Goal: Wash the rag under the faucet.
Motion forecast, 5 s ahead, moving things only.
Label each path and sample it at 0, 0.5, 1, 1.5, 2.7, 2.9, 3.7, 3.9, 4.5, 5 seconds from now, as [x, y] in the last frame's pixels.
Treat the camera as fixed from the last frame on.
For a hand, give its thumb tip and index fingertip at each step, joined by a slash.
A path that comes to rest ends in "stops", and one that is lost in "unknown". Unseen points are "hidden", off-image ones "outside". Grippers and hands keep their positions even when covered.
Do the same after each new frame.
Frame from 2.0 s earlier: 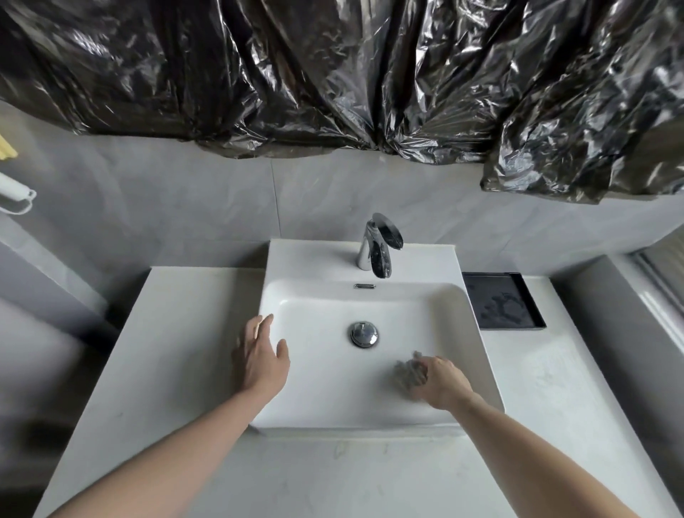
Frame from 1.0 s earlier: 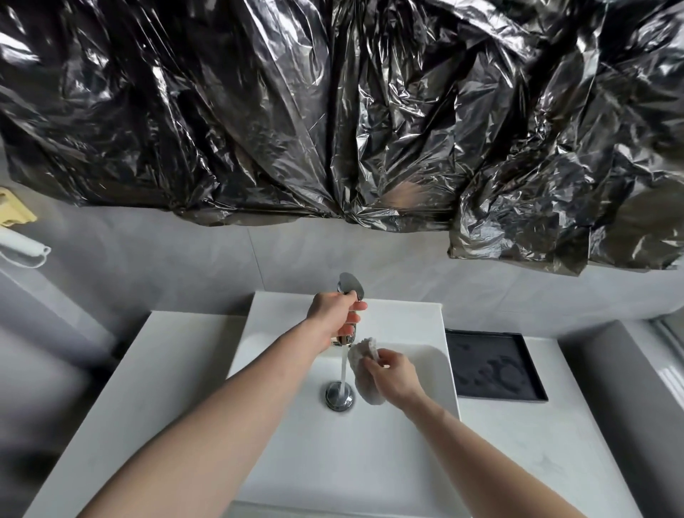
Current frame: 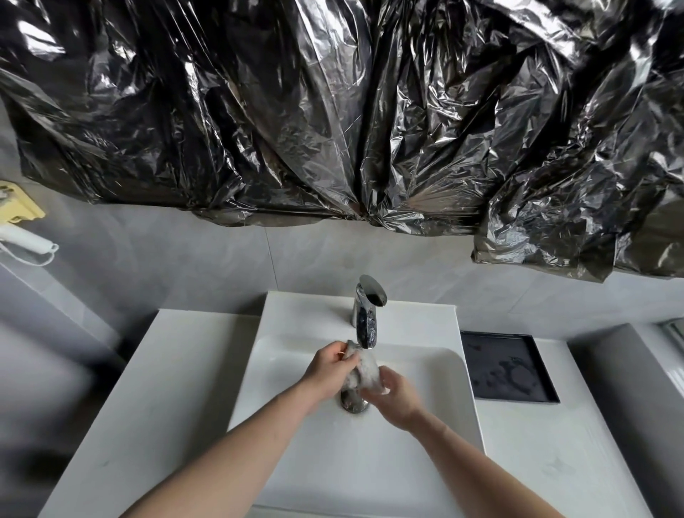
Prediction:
gray rag: [363, 371] [350, 370] [357, 376] [350, 375] [356, 371] [357, 372] [370, 392] [375, 399] [363, 390] [380, 388]
left hand: [360, 357]/[356, 360] [339, 380]/[337, 359] [353, 360]/[345, 364] [340, 357]/[349, 357] [352, 364]/[349, 367] [350, 359]/[353, 358] [346, 327]/[355, 307] [356, 324]/[379, 294] [354, 324]/[383, 289] [351, 347]/[379, 319]
right hand: [359, 393]/[370, 390] [365, 372]/[365, 371] [381, 369]/[380, 382] [364, 366]/[363, 365] [365, 369]/[372, 368] [365, 397]/[371, 361] [368, 378]/[364, 365] [374, 381]/[364, 364] [364, 367]/[374, 373] [397, 369]/[375, 352]

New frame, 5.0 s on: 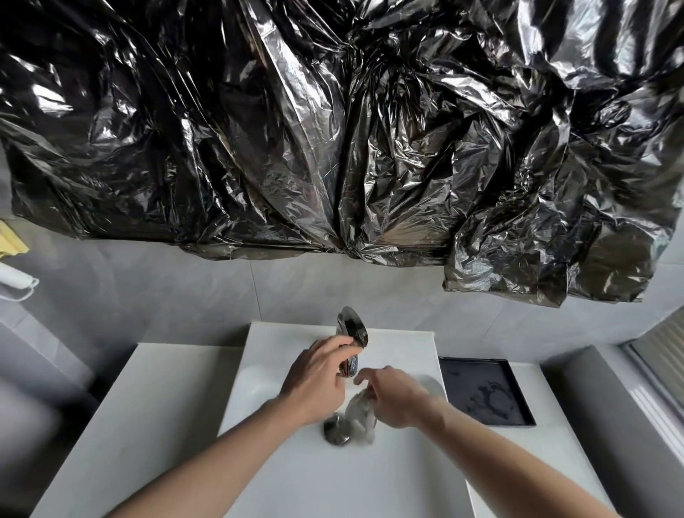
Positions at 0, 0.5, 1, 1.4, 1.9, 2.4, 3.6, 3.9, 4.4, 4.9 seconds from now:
gray rag: [361, 415] [354, 390] [342, 395] [334, 403] [341, 423] [367, 420] [345, 428] [359, 428] [343, 432] [351, 435]
left hand: [332, 374]/[359, 346] [353, 388]/[352, 382] [322, 377]/[324, 360] [323, 410]/[332, 386] [328, 444]/[319, 439] [332, 443]/[361, 402] [339, 448]/[334, 435] [325, 463]/[354, 408] [321, 426]/[321, 430] [340, 485]/[342, 465]
right hand: [377, 395]/[356, 379] [388, 396]/[380, 371] [348, 415]/[337, 407] [332, 444]/[328, 440] [348, 426]/[344, 425] [359, 452]/[373, 445] [357, 432]/[358, 419] [344, 448]/[348, 452] [353, 438]/[358, 444] [369, 442]/[365, 444]

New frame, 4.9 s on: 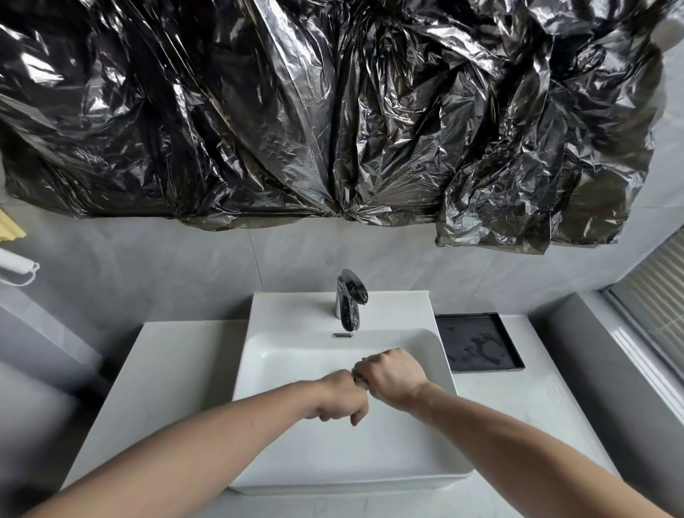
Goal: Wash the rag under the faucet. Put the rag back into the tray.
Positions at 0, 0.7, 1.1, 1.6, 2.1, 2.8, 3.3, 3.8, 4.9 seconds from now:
gray rag: [359, 380] [358, 398] [357, 435] [343, 437] [335, 466] [352, 474] [295, 517] outside outside
left hand: [353, 421]/[353, 405] [348, 403]/[353, 391] [334, 436]/[346, 427] [334, 478]/[348, 436] [319, 433]/[314, 435] [312, 439]/[312, 445] [319, 461]/[323, 469] [303, 515]/outside outside
right hand: [375, 386]/[372, 388] [358, 414]/[376, 406] [376, 423]/[390, 463] [376, 420]/[370, 436] [366, 427]/[386, 464] [378, 437]/[385, 472] [321, 485]/[326, 468] [345, 480]/[343, 481] outside/[390, 503]

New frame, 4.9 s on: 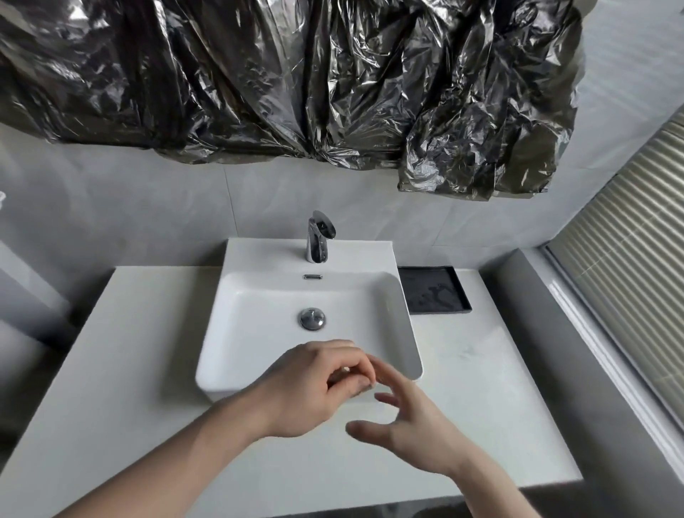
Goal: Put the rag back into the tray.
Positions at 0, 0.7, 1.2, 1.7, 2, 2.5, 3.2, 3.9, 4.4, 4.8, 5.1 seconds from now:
gray rag: [353, 382] [428, 451] [422, 455] [419, 471] [411, 467] [414, 465] [363, 471] [389, 429] [472, 383] [506, 336] [480, 309]
left hand: [368, 375]/[370, 384] [393, 427]/[383, 428] [399, 489]/[382, 485] [372, 472]/[368, 472] [357, 457]/[359, 451] [377, 476]/[384, 459] [345, 488]/[340, 479] [373, 458]/[352, 440] [458, 375]/[461, 362] [502, 337]/[491, 336] [478, 307]/[463, 306]
right hand: [351, 423]/[346, 364] [478, 410]/[463, 406] [477, 466]/[477, 467] [474, 462]/[465, 457] [457, 445]/[447, 426] [449, 449]/[451, 445] [372, 473]/[375, 455] [416, 441]/[414, 440] [490, 361]/[488, 357] [512, 306]/[512, 303] [495, 293]/[492, 292]

